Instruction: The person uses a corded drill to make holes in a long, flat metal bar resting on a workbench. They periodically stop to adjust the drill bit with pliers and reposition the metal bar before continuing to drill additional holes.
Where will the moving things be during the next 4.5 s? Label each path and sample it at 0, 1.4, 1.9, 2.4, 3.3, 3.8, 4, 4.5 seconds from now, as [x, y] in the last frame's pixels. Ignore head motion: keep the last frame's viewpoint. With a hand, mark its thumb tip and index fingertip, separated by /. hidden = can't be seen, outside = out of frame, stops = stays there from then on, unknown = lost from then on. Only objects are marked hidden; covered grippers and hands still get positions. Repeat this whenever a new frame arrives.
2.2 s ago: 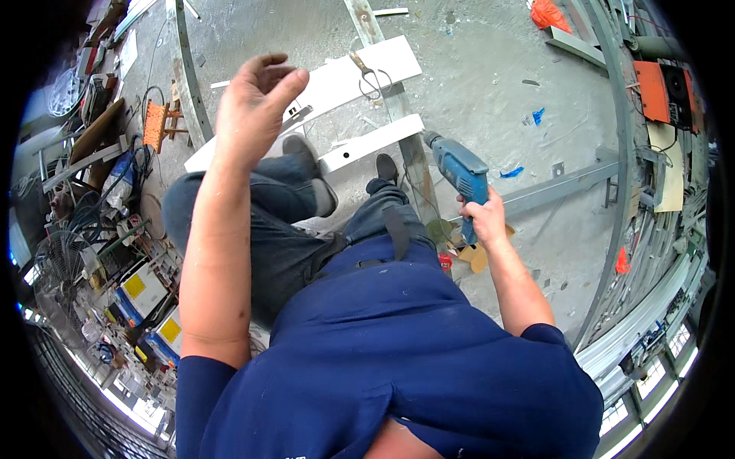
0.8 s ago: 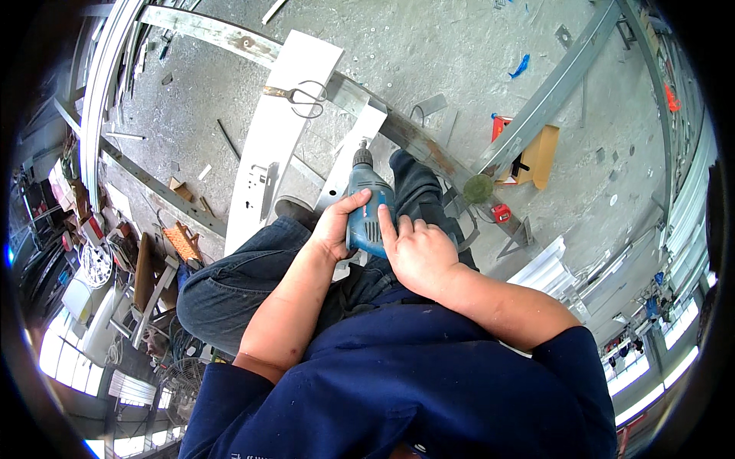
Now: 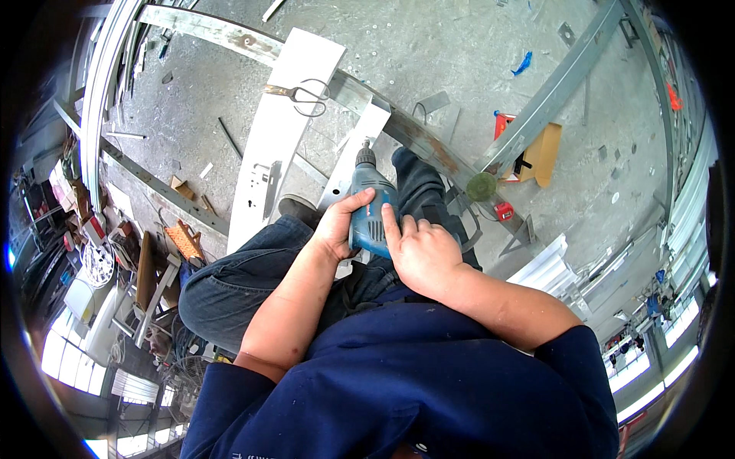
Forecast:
blue corded drill: [371, 208] [410, 221] [431, 153] [420, 114] [413, 110] [381, 109] [370, 117] [361, 118]
left hand: [369, 189]/[381, 196] [404, 188]/[417, 193] [399, 122]/[424, 128] [382, 105]/[409, 123] [379, 102]/[407, 120] [357, 86]/[360, 90] [344, 98]/[354, 104] [326, 101]/[343, 103]
right hand: [405, 248]/[394, 206] [443, 257]/[430, 203] [466, 186]/[436, 133] [460, 149]/[428, 107] [455, 142]/[422, 100] [423, 107]/[399, 76] [411, 111]/[387, 85] [399, 112]/[375, 86]

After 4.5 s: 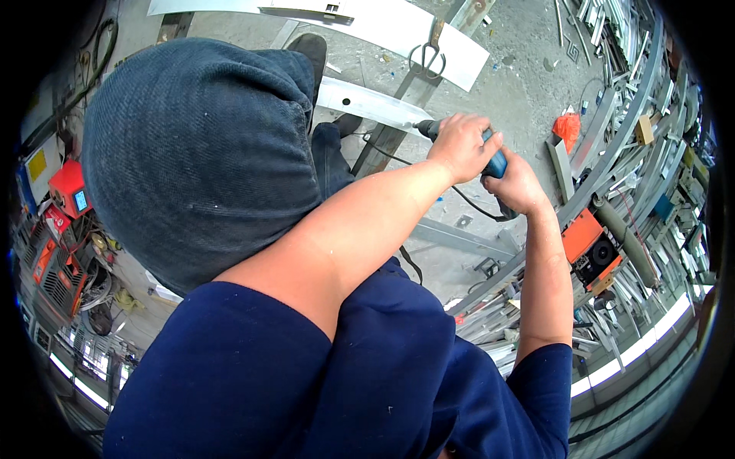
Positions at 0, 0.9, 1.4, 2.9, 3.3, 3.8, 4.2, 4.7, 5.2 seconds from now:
blue corded drill: [471, 149] [453, 176] [451, 173] [448, 166] [433, 173] [441, 168] [438, 165] [430, 170] [438, 165]
left hand: [500, 139]/[484, 138] [460, 147]/[450, 155] [455, 143]/[450, 152] [452, 137]/[447, 149] [444, 149]/[439, 155] [448, 140]/[443, 151] [446, 136]/[440, 148] [438, 145]/[437, 155] [443, 137]/[439, 149]
right hand: [486, 183]/[488, 155] [457, 211]/[471, 174] [460, 208]/[471, 169] [460, 199]/[466, 158] [447, 210]/[456, 170] [457, 202]/[463, 163] [457, 198]/[462, 159] unknown

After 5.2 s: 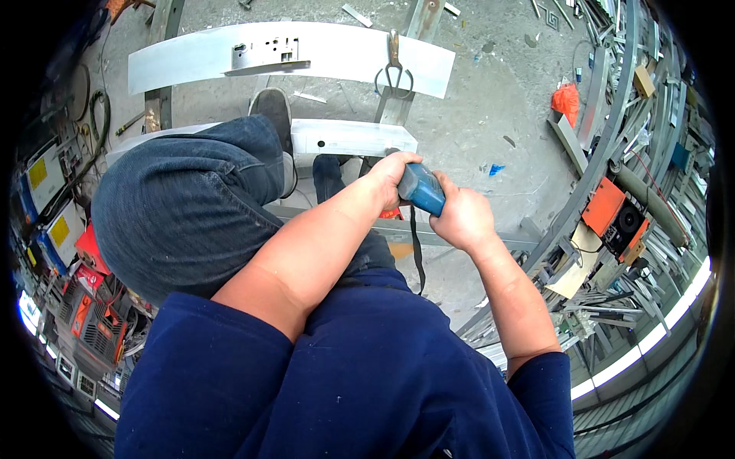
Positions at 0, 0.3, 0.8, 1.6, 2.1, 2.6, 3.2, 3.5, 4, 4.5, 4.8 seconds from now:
right hand: [440, 216]/[438, 176] [441, 216]/[439, 175] [429, 232]/[432, 190] [444, 223]/[442, 181] [438, 222]/[437, 180] [434, 225]/[434, 184] [441, 217]/[437, 176] [430, 229]/[433, 188] [442, 217]/[437, 176] [438, 221]/[436, 180] [434, 226]/[436, 183]

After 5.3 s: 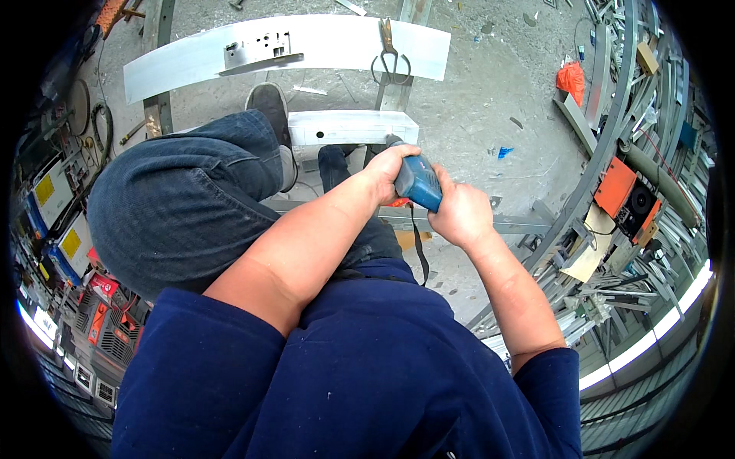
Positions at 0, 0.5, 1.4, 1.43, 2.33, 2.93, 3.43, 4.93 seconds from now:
blue corded drill: [416, 179] [429, 177] [430, 178] [430, 178] [418, 183] [429, 169] [413, 188] [418, 182]
right hand: [438, 211]/[437, 168] [442, 207]/[442, 162] [437, 215]/[446, 159] [438, 214]/[446, 157] [442, 213]/[437, 169] [454, 192]/[444, 151] [438, 218]/[435, 175] [445, 212]/[436, 168]

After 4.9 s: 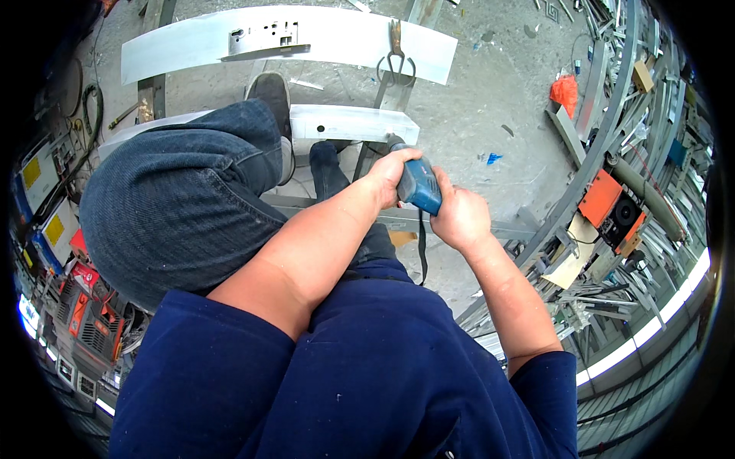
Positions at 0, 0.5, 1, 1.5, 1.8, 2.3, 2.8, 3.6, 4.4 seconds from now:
blue corded drill: [417, 182] [434, 173] [438, 198] [434, 199] [349, 179] [318, 199] [424, 209] [308, 299] [340, 333]
rusty metal scissors: [396, 54] [396, 54] [396, 54] [396, 54] [396, 54] [394, 55] [528, 239] [396, 259] [462, 275]
left hand: [418, 153]/[422, 163] [428, 140]/[431, 151] [454, 188]/[437, 176] [446, 229]/[436, 176] [359, 227]/[340, 159] [338, 239]/[316, 188] [414, 247]/[424, 181] [318, 361]/[350, 272] [369, 341]/[366, 299]
right hand: [443, 213]/[437, 170] [452, 197]/[449, 154] [430, 248]/[460, 201] [391, 234]/[427, 197] [419, 111]/[429, 108] [387, 78]/[396, 73] [492, 226]/[501, 216] [330, 287]/[355, 254] [403, 293]/[461, 242]

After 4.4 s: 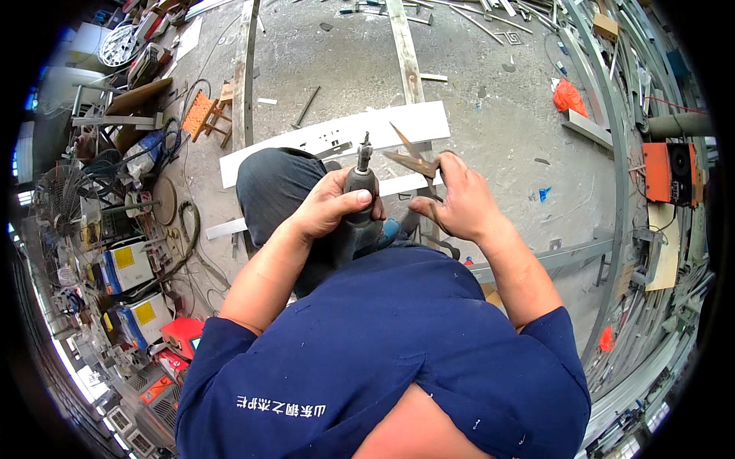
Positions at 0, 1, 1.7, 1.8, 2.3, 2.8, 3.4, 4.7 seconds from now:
rusty metal scissors: [427, 169] [431, 163] [412, 151] [412, 150] [432, 156] [417, 155] [422, 170] [432, 164]
left hand: [368, 197]/[375, 197] [359, 188]/[381, 191] [370, 189]/[379, 188] [374, 186]/[380, 189] [367, 177]/[387, 181] [373, 182]/[385, 187] [363, 175]/[391, 184] [372, 174]/[392, 184]
right hand: [407, 206]/[437, 170] [409, 187]/[430, 167] [400, 185]/[433, 152] [399, 181]/[436, 154] [414, 188]/[435, 164] [404, 189]/[437, 150] [403, 200]/[435, 185] [409, 196]/[439, 177]

